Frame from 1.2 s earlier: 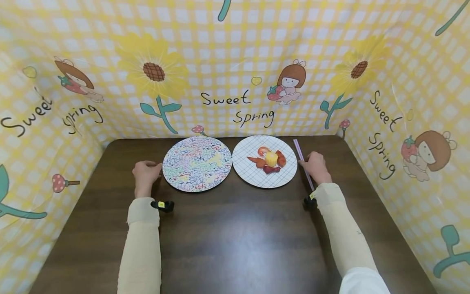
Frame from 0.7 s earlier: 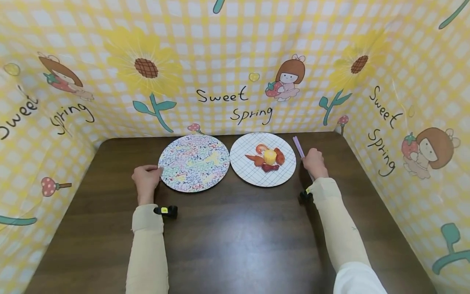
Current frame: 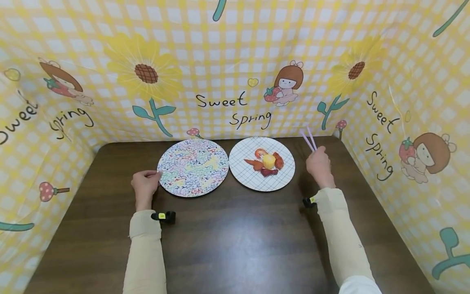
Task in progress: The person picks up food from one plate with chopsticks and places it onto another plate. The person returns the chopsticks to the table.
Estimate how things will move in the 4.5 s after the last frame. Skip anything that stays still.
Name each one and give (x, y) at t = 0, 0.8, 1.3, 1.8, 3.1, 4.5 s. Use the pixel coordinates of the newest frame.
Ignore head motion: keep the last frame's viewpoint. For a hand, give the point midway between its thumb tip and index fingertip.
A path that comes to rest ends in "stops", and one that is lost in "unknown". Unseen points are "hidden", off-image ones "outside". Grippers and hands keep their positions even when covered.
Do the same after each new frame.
pair of purple chopsticks: (314, 149) (314, 149) (297, 161) (289, 159) (278, 169) (269, 176)
right hand: (306, 154) (288, 142) (270, 156) (264, 156) (259, 171) (251, 171)

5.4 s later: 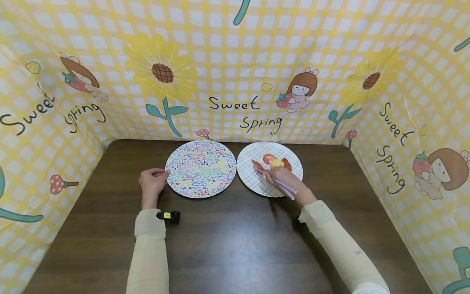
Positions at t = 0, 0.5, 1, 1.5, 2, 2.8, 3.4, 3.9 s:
pair of purple chopsticks: (277, 182) (276, 182) (274, 180) (273, 179) (271, 176) (259, 176) (247, 173) (244, 172)
orange-brown pointed chicken wing: (258, 167) (258, 167) (258, 166) (255, 164) (252, 161) (239, 162) (227, 163) (224, 165)
right hand: (258, 176) (258, 177) (258, 176) (256, 174) (254, 173) (241, 173) (229, 172) (227, 172)

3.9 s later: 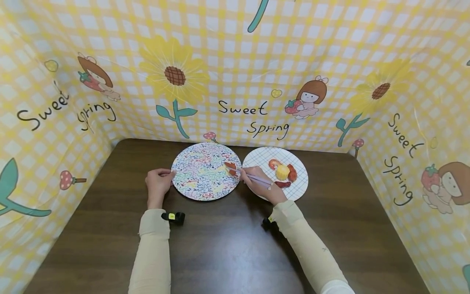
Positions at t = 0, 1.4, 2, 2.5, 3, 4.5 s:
pair of purple chopsticks: (250, 176) (258, 179) (279, 188) (310, 196) (311, 191) (297, 188)
right hand: (233, 175) (241, 179) (258, 184) (285, 186) (288, 183) (280, 182)

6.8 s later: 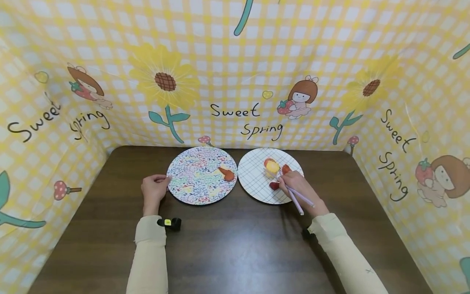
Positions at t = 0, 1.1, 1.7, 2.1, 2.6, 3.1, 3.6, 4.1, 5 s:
pair of purple chopsticks: (292, 193) (274, 194) (260, 196) (251, 196) (242, 196) (239, 195) (238, 193) (238, 193) (241, 191)
yellow round food piece: (272, 167) (250, 169) (235, 174) (226, 176) (219, 178) stops
right hand: (274, 183) (252, 184) (238, 187) (230, 189) (221, 190) stops

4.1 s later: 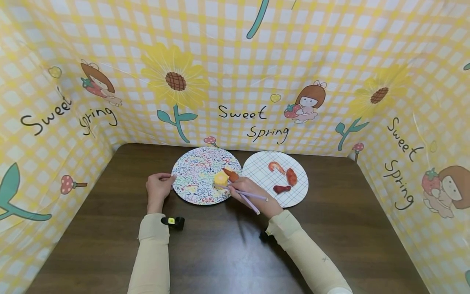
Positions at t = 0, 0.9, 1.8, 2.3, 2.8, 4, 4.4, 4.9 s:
pair of purple chopsticks: (242, 194) (246, 193) (273, 199) (293, 198) (313, 200) (300, 191) (298, 193) (303, 203)
right hand: (224, 191) (224, 189) (250, 194) (270, 192) (289, 192) (280, 187) stops

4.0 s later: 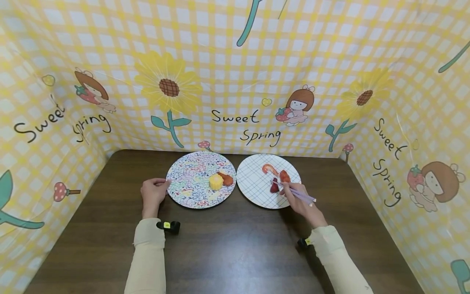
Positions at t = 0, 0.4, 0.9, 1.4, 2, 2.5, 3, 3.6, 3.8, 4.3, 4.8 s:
pair of purple chopsticks: (293, 191) (292, 194) (296, 203) (294, 202) (292, 198) (290, 199) (289, 200) (288, 200) (287, 200) (287, 199) (284, 197)
dark red meat piece: (275, 185) (272, 183) (272, 182) (273, 185) (272, 184) (270, 183) (270, 184) (269, 183) (269, 184) (269, 183) (264, 179)
right hand: (274, 188) (271, 188) (272, 189) (272, 190) (269, 190) (268, 188) (267, 188) (266, 188) (266, 188) (265, 186) (261, 182)

